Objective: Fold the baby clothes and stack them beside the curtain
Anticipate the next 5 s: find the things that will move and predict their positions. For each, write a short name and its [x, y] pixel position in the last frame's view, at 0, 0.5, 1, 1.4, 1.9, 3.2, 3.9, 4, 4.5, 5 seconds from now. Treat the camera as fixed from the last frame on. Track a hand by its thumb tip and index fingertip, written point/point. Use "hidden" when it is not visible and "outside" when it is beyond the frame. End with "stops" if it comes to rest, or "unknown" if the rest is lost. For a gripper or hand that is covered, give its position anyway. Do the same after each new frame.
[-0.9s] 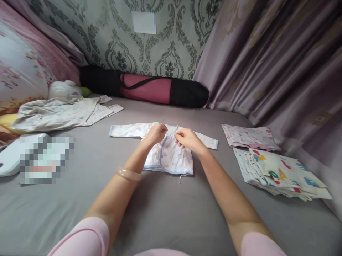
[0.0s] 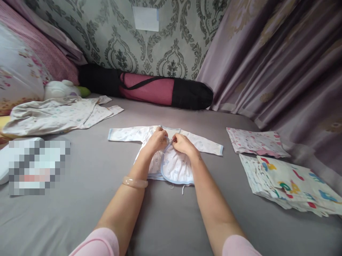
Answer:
left hand: [163, 139]/[169, 137] [166, 136]/[171, 135] [165, 140]/[167, 134] [172, 142]/[171, 142] [172, 140]/[169, 137] [161, 141]/[161, 141] [139, 166]/[134, 171] [136, 167]/[132, 174] [134, 171]/[130, 177] [138, 164]/[132, 169]
right hand: [175, 144]/[171, 141] [173, 139]/[172, 137] [172, 140]/[170, 136] [174, 140]/[170, 136] [176, 139]/[171, 138] [161, 157]/[166, 144] [152, 156]/[158, 143] [150, 157]/[157, 144] [140, 157]/[146, 143] [146, 133]/[148, 138]

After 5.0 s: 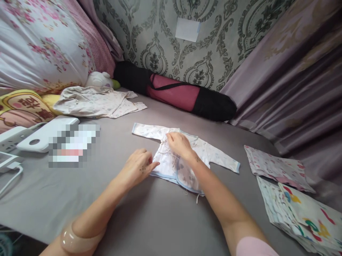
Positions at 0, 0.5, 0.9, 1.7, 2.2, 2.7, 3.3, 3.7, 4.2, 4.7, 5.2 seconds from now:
left hand: [157, 163]/[151, 166] [154, 165]/[163, 164] [153, 168]/[164, 161] [157, 168]/[164, 164] [156, 169]/[146, 171] [154, 170]/[142, 172] [177, 177]/[184, 173] [207, 170]/[207, 173] [208, 174]/[207, 162] [206, 169]/[205, 163] [208, 156]/[206, 147]
right hand: [168, 135]/[167, 140] [171, 128]/[169, 130] [172, 127]/[169, 127] [172, 152]/[175, 142] [209, 178]/[214, 190] [208, 190]/[217, 202] [193, 176]/[193, 162] [220, 164]/[213, 161] [220, 161]/[212, 159] [238, 163]/[239, 165] [239, 158]/[239, 158]

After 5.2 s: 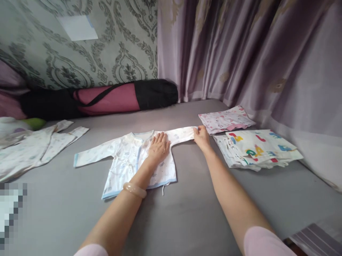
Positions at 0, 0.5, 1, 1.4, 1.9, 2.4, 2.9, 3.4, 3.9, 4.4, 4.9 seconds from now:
left hand: [168, 143]/[166, 135] [171, 143]/[165, 133] [173, 144]/[167, 134] [159, 142]/[158, 135] [142, 152]/[143, 146] [135, 147]/[135, 142] [142, 153]/[144, 144] [128, 146]/[127, 139] [93, 151]/[88, 149] [83, 155]/[75, 159] [84, 155]/[84, 157]
right hand: [195, 129]/[195, 128] [194, 125]/[194, 128] [171, 119]/[171, 120] [164, 121]/[163, 122] [143, 130]/[142, 129] [154, 132]/[156, 125] [150, 137]/[159, 129] [142, 138]/[146, 130] [138, 144]/[141, 136] [131, 150]/[136, 140] [132, 151]/[136, 140]

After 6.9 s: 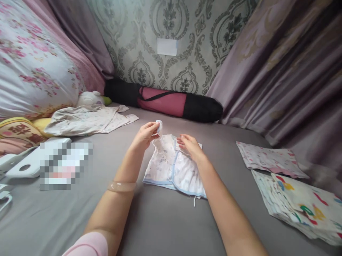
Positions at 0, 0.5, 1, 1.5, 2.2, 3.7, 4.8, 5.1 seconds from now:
left hand: [163, 123]/[159, 126] [184, 138]/[181, 140] [163, 136]/[163, 133] [165, 146]/[166, 139] [170, 143]/[173, 138] [170, 149]/[169, 145] [159, 146]/[158, 143] [160, 147]/[159, 144]
right hand: [181, 136]/[178, 135] [193, 138]/[182, 142] [186, 149]/[185, 142] [189, 147]/[189, 139] [187, 146]/[183, 139] [187, 148]/[192, 143] [170, 154]/[171, 144] [165, 165]/[168, 153]

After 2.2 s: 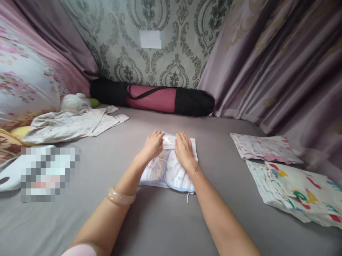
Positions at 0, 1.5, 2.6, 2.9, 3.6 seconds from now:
left hand: [161, 141]/[164, 135] [162, 147]/[161, 142] [150, 145]/[149, 141] [151, 146]/[150, 142] [170, 154]/[169, 151]
right hand: [179, 142]/[175, 135] [180, 144]/[186, 138] [161, 151]/[162, 141] [157, 163]/[160, 151] [162, 185]/[163, 168]

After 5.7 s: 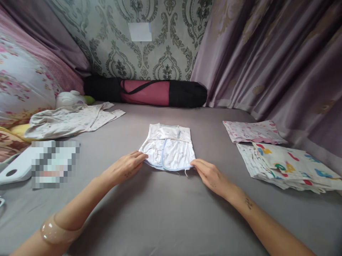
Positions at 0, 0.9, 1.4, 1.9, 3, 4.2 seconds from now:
white baby shirt with blue trim: [168, 147] [169, 138] [169, 134] stops
left hand: [142, 162]/[149, 161] [145, 135]/[147, 135] [148, 127]/[151, 125] [151, 124]/[151, 125] [167, 133]/[168, 128] [159, 136]/[157, 128]
right hand: [200, 168]/[189, 168] [193, 140]/[189, 139] [190, 129]/[186, 128] [191, 128]/[190, 125] [168, 135]/[167, 128] [181, 135]/[184, 129]

